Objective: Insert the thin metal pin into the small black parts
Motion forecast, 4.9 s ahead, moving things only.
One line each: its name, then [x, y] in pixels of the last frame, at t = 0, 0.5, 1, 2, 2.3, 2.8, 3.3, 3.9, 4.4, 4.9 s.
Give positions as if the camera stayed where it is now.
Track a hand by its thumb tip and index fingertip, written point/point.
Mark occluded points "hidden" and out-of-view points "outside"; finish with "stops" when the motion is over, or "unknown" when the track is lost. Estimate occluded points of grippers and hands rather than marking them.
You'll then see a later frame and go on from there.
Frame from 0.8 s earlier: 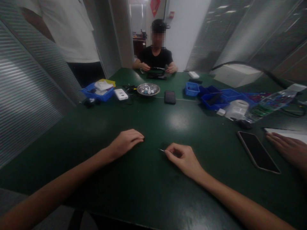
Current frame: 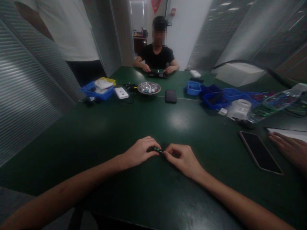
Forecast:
small black part: [154, 149] [155, 151] [103, 115] [100, 114] [100, 114] [100, 114] [108, 116] [118, 118] [153, 150] [155, 152]
left hand: [160, 155]/[162, 152] [155, 156]/[163, 152] [103, 117]/[104, 113] [97, 115]/[96, 111] stops

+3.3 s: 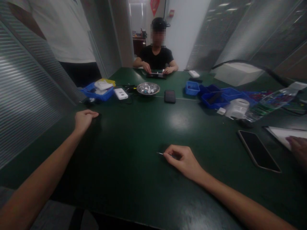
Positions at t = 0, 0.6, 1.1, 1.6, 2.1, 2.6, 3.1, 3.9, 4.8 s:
thin metal pin: [161, 153] [161, 152] [162, 151] [159, 151] [159, 153] [159, 154] [155, 155] [158, 154] [159, 154]
small black part: [107, 116] [118, 118] [151, 149] [153, 151] [152, 151] [151, 152] [151, 153] [102, 117] [103, 118]
right hand: [165, 154]/[165, 159] [165, 153]/[166, 157] [165, 152]/[165, 156] [162, 152]/[163, 157] [163, 154]/[163, 158] [163, 154]/[163, 158] [159, 155]/[159, 159] [163, 154]/[163, 159] [163, 155]/[163, 159]

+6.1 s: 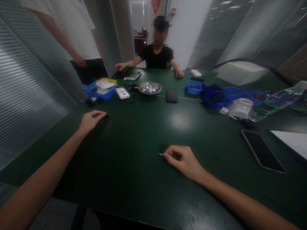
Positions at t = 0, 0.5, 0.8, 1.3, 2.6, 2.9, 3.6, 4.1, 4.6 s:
small black part: [106, 116] [107, 116] [106, 116] [107, 115] hidden [104, 117] [152, 147] [156, 151] [156, 153]

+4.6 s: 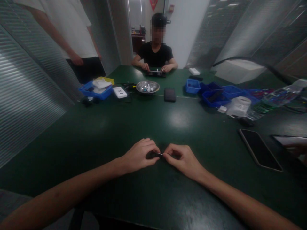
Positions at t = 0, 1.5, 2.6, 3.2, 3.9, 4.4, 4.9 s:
small black part: [153, 155] [94, 115] [94, 115] [95, 115] [108, 118] [120, 120] [153, 152]
left hand: [159, 160]/[160, 156] [90, 121]/[86, 120] [93, 113]/[91, 110] [95, 115]/[91, 113] unknown

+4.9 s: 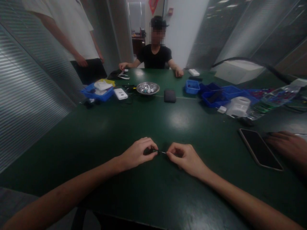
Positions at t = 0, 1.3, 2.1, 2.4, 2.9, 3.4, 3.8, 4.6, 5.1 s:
small black part: [152, 151] [152, 153] [99, 118] stops
left hand: [156, 155]/[158, 152] [149, 156]/[158, 150] [98, 120]/[96, 114] [94, 121]/[92, 120] [94, 116]/[94, 113] [97, 116]/[95, 113] [100, 117]/[98, 115] [99, 119]/[98, 116] [98, 119]/[97, 116]

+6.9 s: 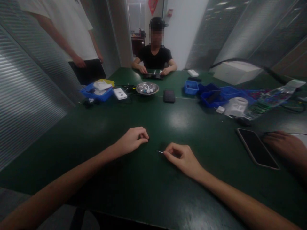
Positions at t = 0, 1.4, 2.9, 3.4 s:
small black part: [146, 138] [156, 152] [92, 118] [91, 118]
left hand: [148, 141]/[148, 140] [159, 155]/[164, 152] [92, 119]/[90, 116] [86, 121]/[80, 123]

